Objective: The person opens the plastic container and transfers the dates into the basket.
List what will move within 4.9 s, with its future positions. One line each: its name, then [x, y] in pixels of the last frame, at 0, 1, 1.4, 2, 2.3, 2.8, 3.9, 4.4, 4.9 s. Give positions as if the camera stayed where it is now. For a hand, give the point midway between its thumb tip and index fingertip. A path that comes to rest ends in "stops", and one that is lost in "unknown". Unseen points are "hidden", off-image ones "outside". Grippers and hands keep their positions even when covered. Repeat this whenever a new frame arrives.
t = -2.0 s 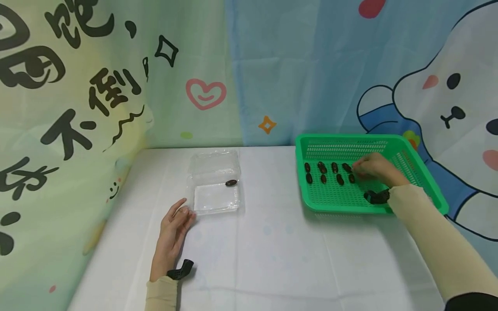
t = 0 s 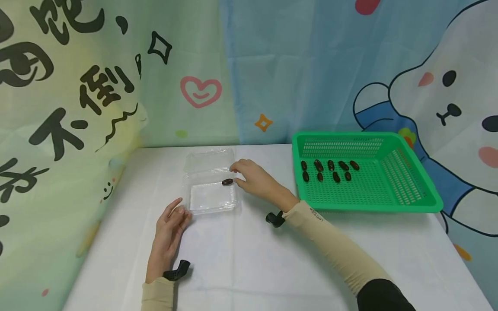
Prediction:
dark brown date: [227, 181] [224, 182] [224, 182] [222, 182] [221, 182] [220, 181] [232, 161] [249, 147] [281, 142]
right hand: [240, 175] [229, 183] [229, 181] [230, 182] [231, 186] [224, 183] [239, 156] [259, 142] [292, 138]

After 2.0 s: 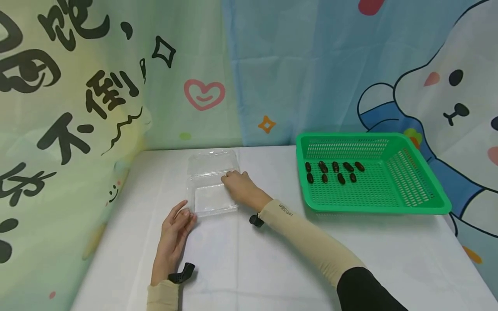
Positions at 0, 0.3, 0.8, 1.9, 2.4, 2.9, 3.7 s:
dark brown date: [226, 184] [225, 184] [224, 183] [236, 163] [253, 149] [285, 143] [331, 161]
right hand: [234, 184] [234, 188] [227, 185] [243, 158] [263, 144] [296, 140] [338, 156]

